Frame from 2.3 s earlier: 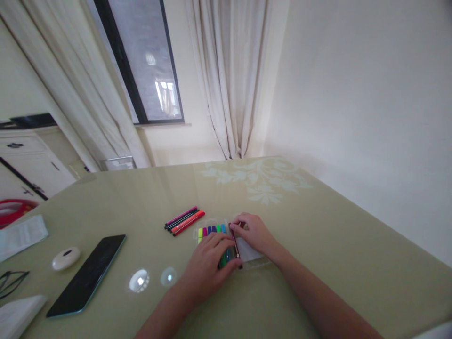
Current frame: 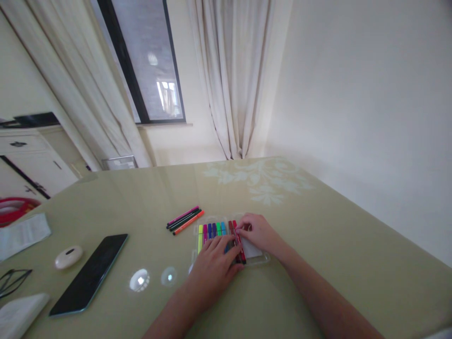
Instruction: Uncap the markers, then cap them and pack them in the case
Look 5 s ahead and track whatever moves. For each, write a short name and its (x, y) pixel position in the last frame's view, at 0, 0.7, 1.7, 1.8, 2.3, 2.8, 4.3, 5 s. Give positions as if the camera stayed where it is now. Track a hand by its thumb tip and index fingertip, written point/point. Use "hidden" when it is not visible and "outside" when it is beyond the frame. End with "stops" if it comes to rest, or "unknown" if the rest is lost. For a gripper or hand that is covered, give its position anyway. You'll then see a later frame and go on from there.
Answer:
orange marker: (189, 223) (195, 218) (249, 234) (247, 238) (245, 241) stops
dark green marker: (186, 221) (186, 221) (186, 221) (186, 221) (186, 221) (192, 217) (254, 244) (245, 236)
left hand: (239, 265)/(243, 248) (187, 224)/(188, 227) (244, 268)/(244, 244) (242, 266)/(245, 243) (243, 265)/(249, 252) (183, 224)/(186, 218) (240, 265)/(245, 252) (239, 266)/(241, 252)
right hand: (238, 230)/(237, 233) (237, 220)/(236, 223) (240, 213)/(242, 214) (239, 218)/(240, 216) (240, 227)/(240, 230) (240, 221)/(238, 224) (241, 237)/(239, 232) (244, 220)/(237, 212)

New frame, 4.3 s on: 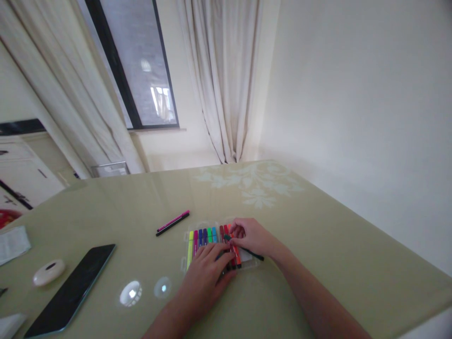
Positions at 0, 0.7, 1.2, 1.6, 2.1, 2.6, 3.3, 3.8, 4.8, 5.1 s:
dark green marker: (244, 248) (235, 240) (234, 243) (235, 243) (233, 247) stops
black marker: (172, 225) (172, 225) (172, 225) (172, 225) (172, 225) (172, 225) (180, 223) (216, 231) (237, 231) (237, 243)
left hand: (232, 270)/(237, 257) (231, 272)/(233, 256) (231, 272)/(234, 255) (231, 272)/(234, 255) (230, 271)/(238, 255) (208, 240)/(213, 234) (169, 229)/(169, 231) (213, 243)/(214, 241) (231, 270)/(235, 247) (229, 270)/(235, 248)
right hand: (233, 242)/(231, 236) (235, 224)/(229, 216) (230, 226)/(232, 220) (227, 226)/(233, 221) (226, 230)/(228, 230) (230, 228)/(228, 225) (228, 225)/(225, 225) (227, 216)/(226, 222) (238, 212)/(232, 211) (237, 224)/(232, 222)

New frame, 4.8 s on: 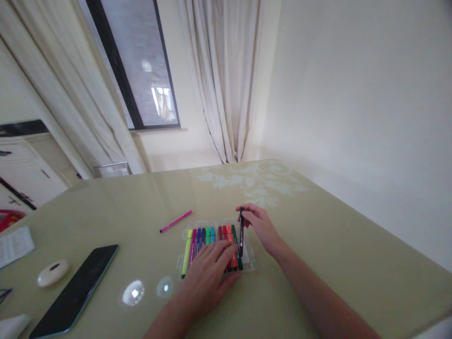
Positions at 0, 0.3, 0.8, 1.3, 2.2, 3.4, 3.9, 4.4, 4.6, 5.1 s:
clear plastic marker case: (218, 249) (218, 249) (218, 249) (218, 249) (218, 249) (218, 249) (215, 241) (214, 232) (218, 230) (217, 228)
black marker: (242, 233) (241, 244) (241, 246) (238, 248) (238, 248) (238, 248) (238, 248) hidden hidden hidden
pink marker: (176, 221) (176, 221) (176, 221) (177, 221) (229, 226) (241, 245) (241, 245) hidden hidden hidden
left hand: (234, 271)/(238, 248) (233, 271)/(238, 248) (230, 269)/(245, 256) (173, 227)/(172, 221) (227, 243)/(227, 247) (213, 240)/(213, 241) (183, 219)/(189, 223) (216, 243)/(219, 220) (221, 241)/(224, 223) (221, 237)/(223, 218)
right hand: (241, 213)/(235, 211) (240, 225)/(235, 223) (239, 228)/(237, 227) (239, 224)/(236, 222) (238, 214)/(232, 212) (247, 219)/(245, 218) (238, 211)/(235, 213) (223, 235)/(216, 219) (225, 240)/(209, 233) (222, 240)/(208, 230)

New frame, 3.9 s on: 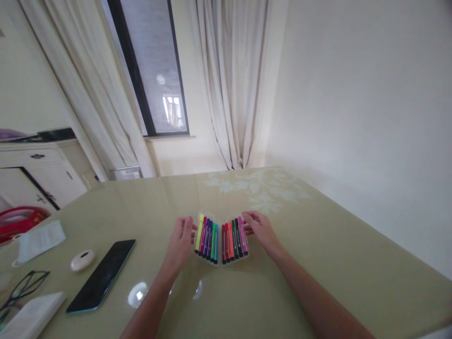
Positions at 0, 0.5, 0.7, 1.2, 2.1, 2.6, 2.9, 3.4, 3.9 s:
clear plastic marker case: (221, 241) (221, 232) (225, 230) (223, 228) (222, 231) (223, 231) (238, 236) (235, 232) (292, 210)
left hand: (193, 219)/(198, 224) (222, 243)/(225, 222) (227, 241)/(229, 225) (227, 237)/(229, 221) (226, 239)/(229, 222) (227, 241)/(228, 222) (236, 261)/(231, 229) (211, 230)/(216, 231) (211, 231)/(210, 243)
right hand: (243, 215)/(240, 217) (228, 236)/(222, 220) (230, 240)/(216, 232) (227, 240)/(216, 229) (238, 222)/(228, 215) (238, 221)/(231, 214) (248, 213)/(245, 213) (219, 247)/(223, 229) (282, 213)/(276, 204)

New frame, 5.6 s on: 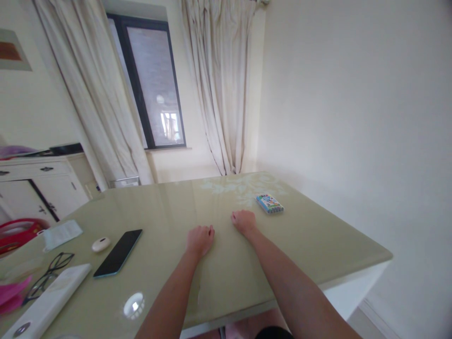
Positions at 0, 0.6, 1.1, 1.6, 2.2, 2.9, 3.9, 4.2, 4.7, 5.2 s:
clear plastic marker case: (269, 203) (269, 202) (267, 204) (228, 208) (212, 215) (213, 223) (214, 222) (218, 226) (223, 224) (232, 227)
left hand: (212, 226)/(209, 238) (215, 228)/(213, 213) (220, 228)/(212, 212) (222, 231)/(215, 209) (212, 228)/(208, 206) (216, 227)/(219, 219) (212, 225)/(214, 215) (212, 226)/(211, 214) (200, 217)/(202, 214) (218, 233)/(212, 230)
right hand: (233, 215)/(235, 218) (263, 203)/(273, 198) (260, 206)/(272, 203) (224, 217)/(235, 204) (213, 227)/(213, 211) (216, 221)/(209, 217) (227, 209)/(228, 204) (228, 209)/(229, 206) (242, 209)/(239, 206) (241, 209)/(234, 209)

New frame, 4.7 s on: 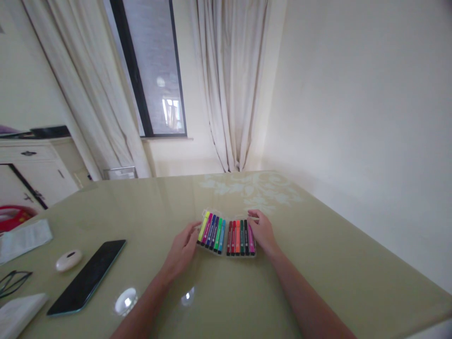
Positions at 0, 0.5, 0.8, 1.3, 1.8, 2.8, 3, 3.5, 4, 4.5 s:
clear plastic marker case: (227, 235) (238, 240) stops
yellow and magenta marker pair: (205, 229) (205, 229) (205, 229) (221, 242) (224, 239) (174, 230) (175, 234) (168, 243) stops
left hand: (200, 228)/(201, 221) (220, 251)/(213, 244) (224, 267)/(220, 247) (226, 271)/(219, 240) (226, 269)/(218, 238) (174, 236)/(176, 236) (174, 236)/(169, 240) (222, 257)/(221, 242) (226, 264)/(224, 249) (225, 264)/(224, 249)
right hand: (250, 218)/(247, 212) (249, 218)/(241, 216) (217, 230)/(216, 230) (213, 225)/(216, 228) (217, 220)/(219, 226) (226, 218)/(225, 224) (222, 224)/(222, 228) (219, 227)/(223, 227) (221, 222)/(224, 224) (216, 227)/(221, 225)

